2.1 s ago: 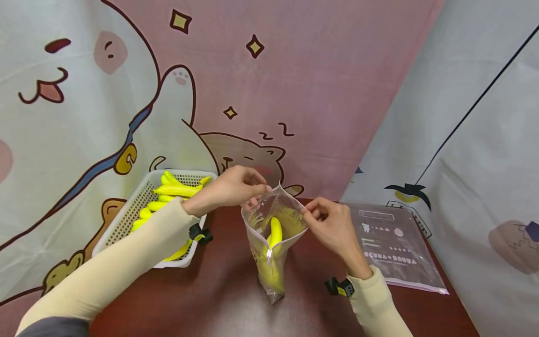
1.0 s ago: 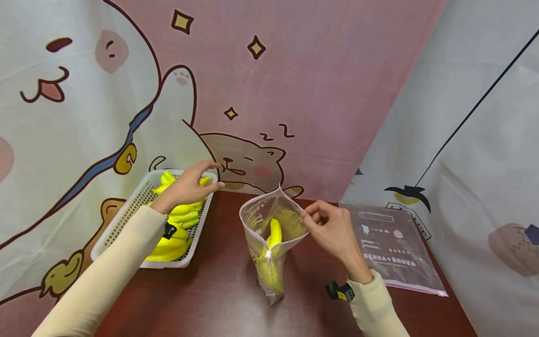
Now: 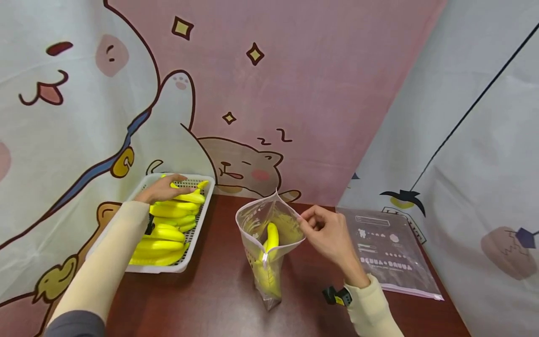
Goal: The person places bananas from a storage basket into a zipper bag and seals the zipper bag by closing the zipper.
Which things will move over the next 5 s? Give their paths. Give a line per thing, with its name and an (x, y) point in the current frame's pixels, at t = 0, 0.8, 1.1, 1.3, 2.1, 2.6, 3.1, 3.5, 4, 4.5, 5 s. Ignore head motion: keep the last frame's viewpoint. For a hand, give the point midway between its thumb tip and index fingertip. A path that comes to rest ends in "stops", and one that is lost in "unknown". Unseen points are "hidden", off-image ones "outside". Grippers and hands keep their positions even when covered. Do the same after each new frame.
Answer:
single yellow banana: (185, 198) (185, 198) (188, 196) (187, 197) (187, 185) (191, 180) (205, 179) (216, 180) (230, 177) (252, 181) (267, 194)
left hand: (195, 184) (191, 193) (186, 195) (185, 196) (188, 185) (195, 181) (208, 178) (219, 180) (233, 177) (254, 179) (271, 188)

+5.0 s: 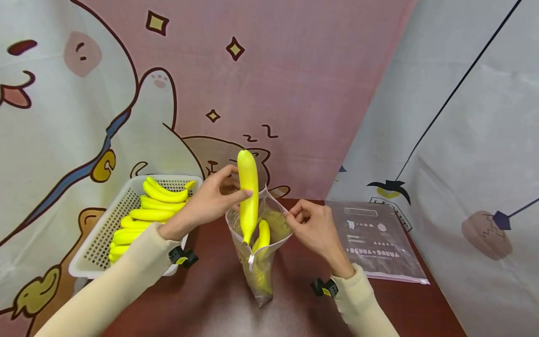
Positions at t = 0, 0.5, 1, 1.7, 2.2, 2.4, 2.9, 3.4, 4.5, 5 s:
single yellow banana: (249, 195) (252, 202) (255, 219) (259, 238) stops
yellow banana bunch: (131, 236) (131, 236) (131, 236) (131, 236) (131, 236) (131, 236) (131, 236) (131, 236) (131, 236) (149, 238)
left hand: (256, 187) (260, 193) (263, 219) (258, 227) (255, 195) (247, 192) (218, 188) (190, 204) (152, 244) (159, 241)
right hand: (293, 218) (291, 217) (291, 213) (288, 212) (289, 213) (289, 215) (290, 217) (290, 218) (295, 206) (295, 200)

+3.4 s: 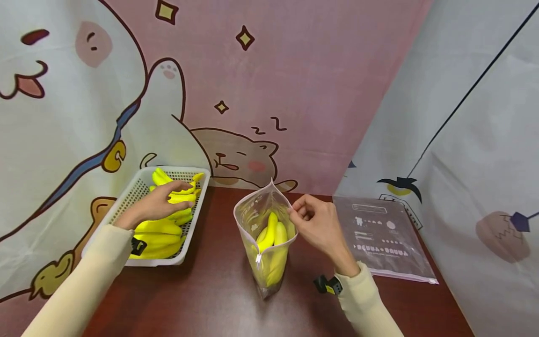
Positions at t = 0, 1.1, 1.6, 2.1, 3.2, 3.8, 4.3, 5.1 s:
yellow banana bunch: (157, 233) (157, 233) (158, 230) (164, 227) (169, 212) (182, 195) (196, 182) (245, 182)
left hand: (197, 197) (160, 235) (167, 232) (172, 229) (181, 201) (189, 182) (202, 168) (246, 173)
right hand: (297, 213) (302, 201) (303, 195) (296, 207) (296, 206) (296, 205) (294, 207) (292, 205)

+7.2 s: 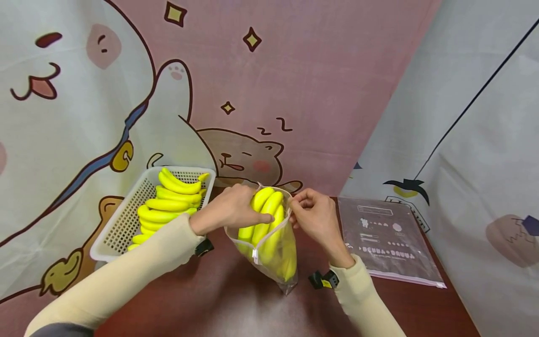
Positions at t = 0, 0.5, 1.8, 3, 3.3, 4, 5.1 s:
yellow banana bunch: (263, 221) (273, 234) stops
yellow banana bunch with greenish tips: (156, 218) (156, 218) (156, 218) (156, 218) (156, 218) (156, 218) (165, 225)
left hand: (269, 215) (268, 215) (260, 215) (208, 205) (188, 207) (164, 217) (178, 225)
right hand: (296, 202) (295, 202) (296, 213) (303, 217) stops

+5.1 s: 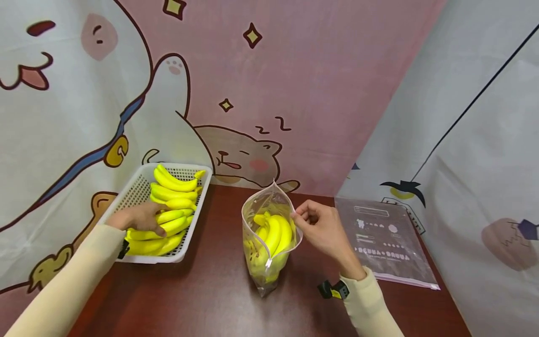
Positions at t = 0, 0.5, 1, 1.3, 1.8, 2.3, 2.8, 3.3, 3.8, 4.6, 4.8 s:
clear zipper bag: (269, 238) (269, 239) (269, 239) (270, 239) (270, 239) (269, 238) (269, 238) (268, 243) (268, 250) stops
yellow banana bunch with greenish tips: (162, 224) (162, 221) (165, 208) (172, 198) (183, 184) (200, 177) (221, 168) (248, 174) (266, 195) (258, 223) (257, 224)
left hand: (173, 224) (171, 219) (171, 205) (175, 196) (186, 182) (201, 173) (222, 166) (250, 169) (270, 183) (271, 207) (269, 209)
right hand: (299, 218) (299, 219) (298, 218) (299, 219) (301, 218) (300, 214) (299, 213) (298, 213) (301, 211) (303, 203) (303, 203)

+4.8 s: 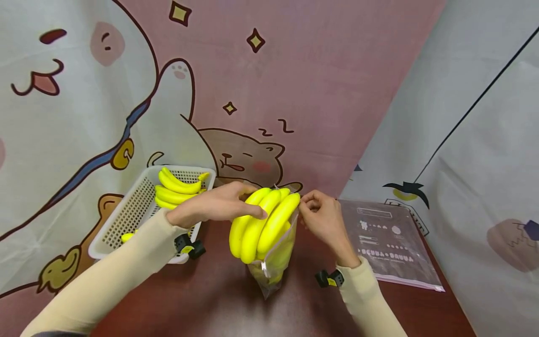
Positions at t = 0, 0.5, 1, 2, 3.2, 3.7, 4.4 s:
clear zipper bag: (271, 255) (268, 253) (265, 244) (267, 239) (262, 242) (262, 241) (271, 238)
left hand: (272, 210) (270, 216) (272, 217) (252, 221) (257, 218) (265, 190) (250, 188)
right hand: (306, 204) (301, 205) (298, 205) (298, 203) (286, 239) (278, 273) (317, 256)

